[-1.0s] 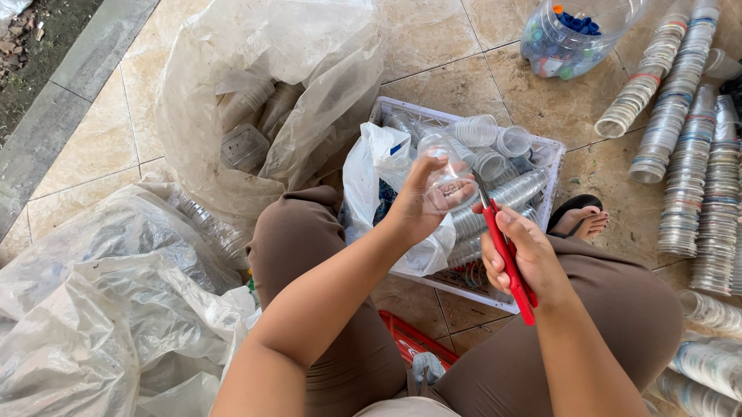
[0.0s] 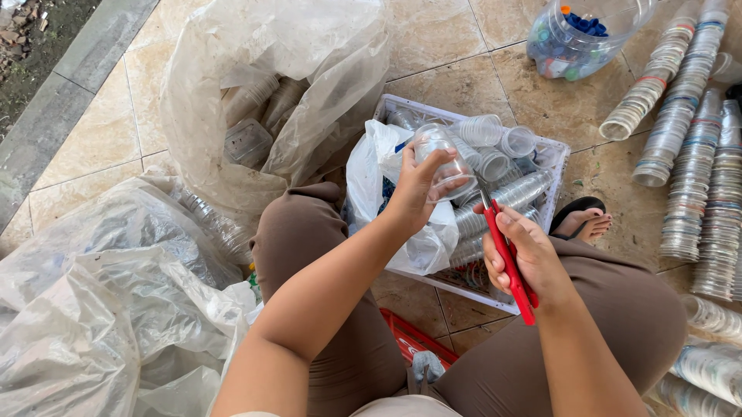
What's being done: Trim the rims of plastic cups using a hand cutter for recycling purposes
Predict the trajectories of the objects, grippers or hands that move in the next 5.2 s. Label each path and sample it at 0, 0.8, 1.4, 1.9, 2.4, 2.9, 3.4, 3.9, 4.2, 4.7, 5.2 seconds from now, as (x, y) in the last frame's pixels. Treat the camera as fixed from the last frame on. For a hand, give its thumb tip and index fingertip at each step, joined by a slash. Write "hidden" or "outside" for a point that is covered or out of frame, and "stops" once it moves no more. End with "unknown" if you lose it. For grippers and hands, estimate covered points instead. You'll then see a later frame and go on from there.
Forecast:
clear plastic cup: (443, 163) (440, 161) (442, 164) (449, 162) (447, 166) (443, 161) (450, 166) (441, 156) (441, 155) (445, 153) (449, 148)
red-handled hand cutter: (506, 250) (497, 246) (492, 245) (501, 240) (500, 240) (502, 238) (502, 236) (495, 239) (491, 240) (493, 233) (497, 231)
left hand: (456, 148)/(430, 136) (456, 151)/(420, 141) (454, 147)/(419, 144) (449, 146)/(441, 152) (449, 148)/(429, 151) (445, 142)/(427, 147) (451, 149)/(435, 155) (448, 142)/(421, 145) (450, 143)/(423, 145) (442, 148)/(414, 135) (452, 138)/(426, 143)
right hand: (504, 214)/(478, 206) (492, 214)/(471, 207) (486, 217)/(469, 210) (497, 209)/(477, 203) (495, 208)/(475, 202) (498, 204)/(476, 199) (499, 203)/(475, 196) (492, 208)/(472, 202) (485, 212)/(469, 202) (492, 205)/(472, 193) (497, 200)/(474, 186)

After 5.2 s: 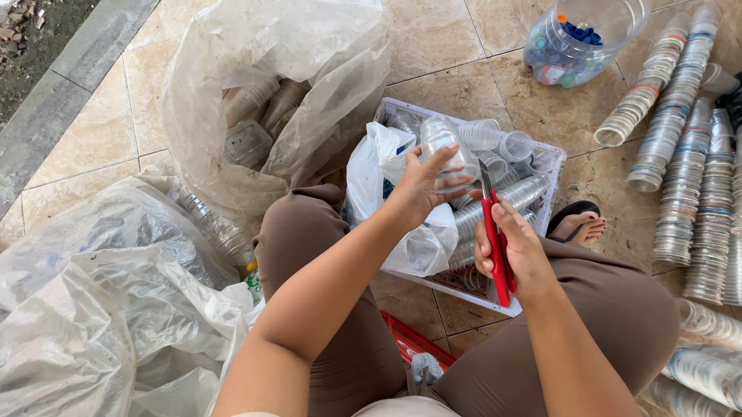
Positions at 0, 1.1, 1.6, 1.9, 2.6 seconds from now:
left hand: (452, 143)/(425, 148) (452, 138)/(423, 148) (445, 142)/(426, 139) (451, 140)/(434, 139) (455, 150)/(441, 145)

